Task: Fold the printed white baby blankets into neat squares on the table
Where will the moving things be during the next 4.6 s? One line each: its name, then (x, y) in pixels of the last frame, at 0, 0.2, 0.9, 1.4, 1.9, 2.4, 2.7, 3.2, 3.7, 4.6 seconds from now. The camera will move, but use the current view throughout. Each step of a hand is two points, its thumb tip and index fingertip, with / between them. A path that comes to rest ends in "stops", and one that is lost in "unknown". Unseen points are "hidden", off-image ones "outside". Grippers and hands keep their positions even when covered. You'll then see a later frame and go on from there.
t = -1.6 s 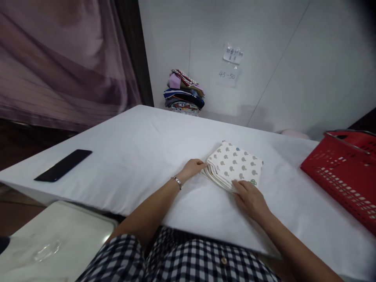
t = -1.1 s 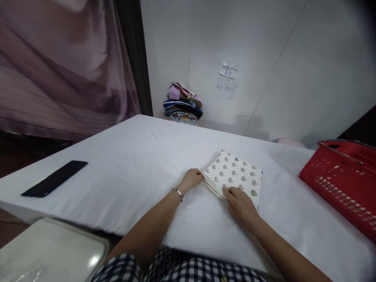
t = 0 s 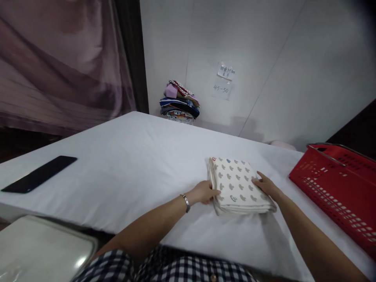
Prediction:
left hand: (218, 191)/(212, 192) (215, 184)/(210, 188) (212, 165)/(211, 159) (212, 165)/(215, 161) (209, 160)/(213, 159) (210, 162)/(212, 158) (210, 167)/(213, 158) (210, 164)/(214, 160) (209, 160)/(208, 163) (228, 165)/(223, 156)
right hand: (254, 177)/(257, 171) (252, 175)/(252, 171) (221, 199)/(219, 186) (232, 189)/(232, 184) (225, 203)/(219, 191) (223, 203)/(220, 191) (229, 198)/(226, 188) (230, 195)/(229, 187) (221, 207)/(217, 193) (211, 218)/(207, 200)

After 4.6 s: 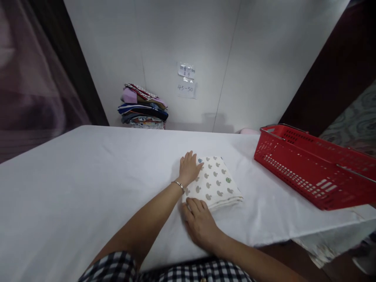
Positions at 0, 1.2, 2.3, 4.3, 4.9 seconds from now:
right hand: (188, 222)/(181, 206) (217, 157)/(219, 154) (230, 179)/(234, 172) unknown

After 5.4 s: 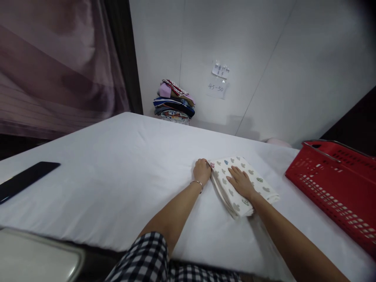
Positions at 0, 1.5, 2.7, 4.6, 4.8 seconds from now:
left hand: (208, 165)/(207, 162) (208, 166)/(211, 165) (208, 167)/(207, 165) (221, 168)/(220, 160) (221, 162)/(214, 158)

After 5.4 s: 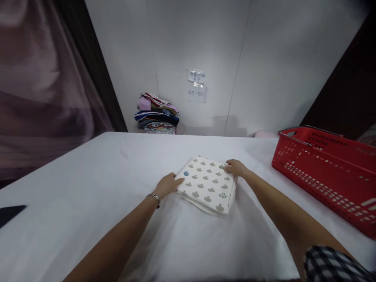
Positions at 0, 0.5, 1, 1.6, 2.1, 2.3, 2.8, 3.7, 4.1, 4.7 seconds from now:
stack of folded printed white baby blankets: (207, 183) (210, 183) (210, 182) (208, 184) (207, 183) (206, 183) (209, 183) (209, 184) (216, 193) (215, 195)
left hand: (183, 178)/(178, 177) (192, 181)/(190, 171) (184, 194)/(189, 190) (187, 200)/(192, 200) (196, 199)/(195, 203) (196, 201)/(194, 206) (194, 190)/(194, 188) (190, 185)/(185, 178) (190, 170)/(187, 170) (190, 169)/(190, 170)
right hand: (224, 167)/(225, 163) (214, 181)/(214, 174) (219, 209)/(210, 204) (221, 205)/(214, 201) (220, 204)/(214, 199) (220, 210)/(213, 203) (219, 214)/(210, 206) (230, 179)/(238, 167) (229, 166)/(228, 159) (223, 169)/(222, 167)

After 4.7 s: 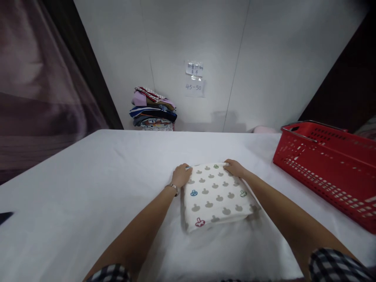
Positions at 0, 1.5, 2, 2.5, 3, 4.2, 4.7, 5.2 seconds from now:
stack of folded printed white baby blankets: (216, 193) (216, 192) (208, 186) (210, 187) (207, 191) (210, 198) (220, 200) (214, 187)
left hand: (191, 168)/(190, 168) (193, 184)/(183, 175) (187, 180)/(175, 169) (189, 189)/(180, 180) (185, 183)/(177, 170) (177, 193)/(184, 195) (197, 197)/(195, 197) (192, 175)/(190, 178)
right hand: (225, 167)/(223, 165) (237, 185)/(243, 175) (232, 187)/(235, 177) (233, 187)/(234, 176) (231, 200)/(235, 182) (224, 183)/(224, 184) (234, 184)/(229, 192) (233, 180)/(230, 182)

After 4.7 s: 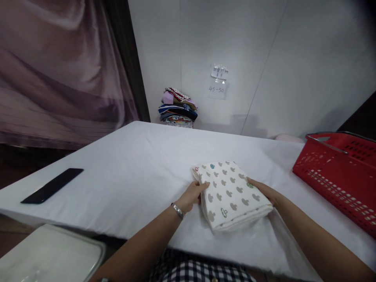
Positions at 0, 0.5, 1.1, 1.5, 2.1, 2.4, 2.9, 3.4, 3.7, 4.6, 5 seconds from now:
stack of folded printed white baby blankets: (230, 192) (225, 180) (228, 181) (227, 183) (221, 184) (222, 178) (217, 181) (220, 182) stops
left hand: (210, 184)/(207, 185) (207, 165)/(205, 169) (211, 177)/(204, 173) (210, 175)/(209, 178) (217, 177)/(212, 174) (207, 171)/(203, 170) (197, 176)/(199, 183) (197, 189)/(197, 187) (196, 191)/(195, 184) (198, 193)/(195, 197) (197, 181)/(198, 183)
right hand: (245, 181)/(240, 188) (245, 177)/(241, 179) (246, 181)/(242, 177) (243, 179)/(245, 171) (230, 183)/(226, 168) (239, 179)/(240, 167) (223, 189)/(219, 178) (207, 192)/(202, 188) (208, 195)/(201, 190) (215, 190)/(216, 182) (210, 197)/(206, 191)

